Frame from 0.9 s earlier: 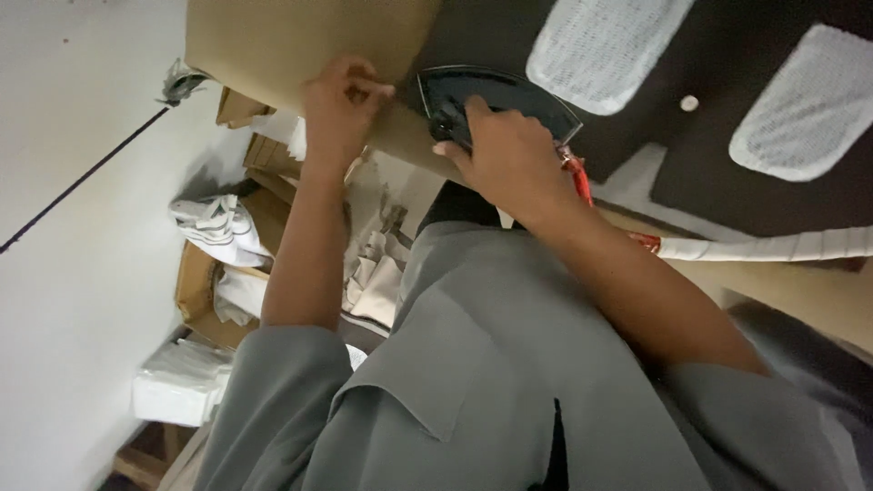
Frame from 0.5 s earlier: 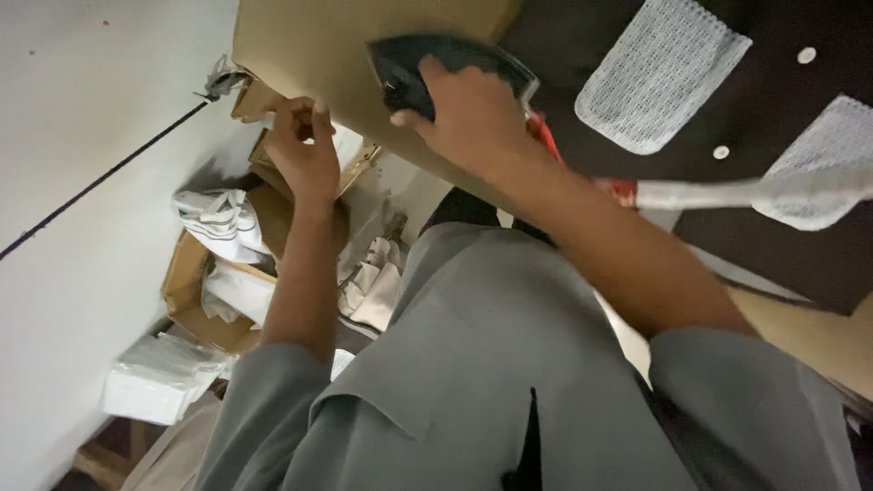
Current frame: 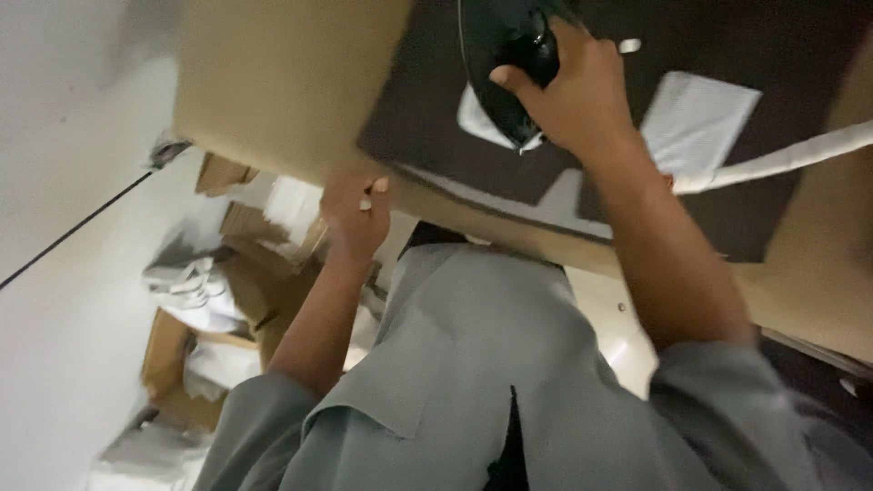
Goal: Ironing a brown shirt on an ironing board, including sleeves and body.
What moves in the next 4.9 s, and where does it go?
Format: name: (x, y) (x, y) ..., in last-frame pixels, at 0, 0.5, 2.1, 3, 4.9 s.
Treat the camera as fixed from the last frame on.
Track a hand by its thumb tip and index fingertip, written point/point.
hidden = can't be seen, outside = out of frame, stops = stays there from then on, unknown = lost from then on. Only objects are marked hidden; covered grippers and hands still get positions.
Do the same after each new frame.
black steam iron with hose: (510, 61) (716, 200) outside (426, 26) hidden
left hand: (381, 181)/(376, 201) (366, 132)/(359, 128) (365, 147)/(353, 152) (323, 156)/(318, 177) (485, 163)/(488, 123)
right hand: (504, 76)/(545, 47) (711, 187)/(741, 183) outside (390, 72)/(431, 42) unknown

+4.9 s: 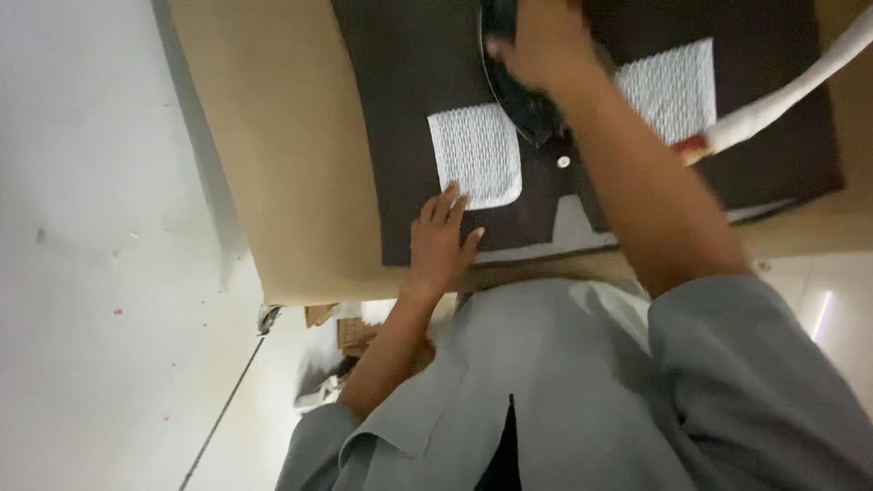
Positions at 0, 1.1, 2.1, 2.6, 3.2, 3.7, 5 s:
black steam iron with hose: hidden (703, 162) (722, 164) (825, 156) outside stops
brown shirt with white pockets: (600, 61) (600, 61) (600, 61) (600, 61) (571, 140) (591, 199) (591, 193)
left hand: (479, 226)/(465, 193) (432, 231)/(398, 226) (383, 254)/(375, 254) (385, 248)/(378, 240) (381, 241)/(378, 239) (454, 329)/(437, 326) (425, 132)/(389, 107)

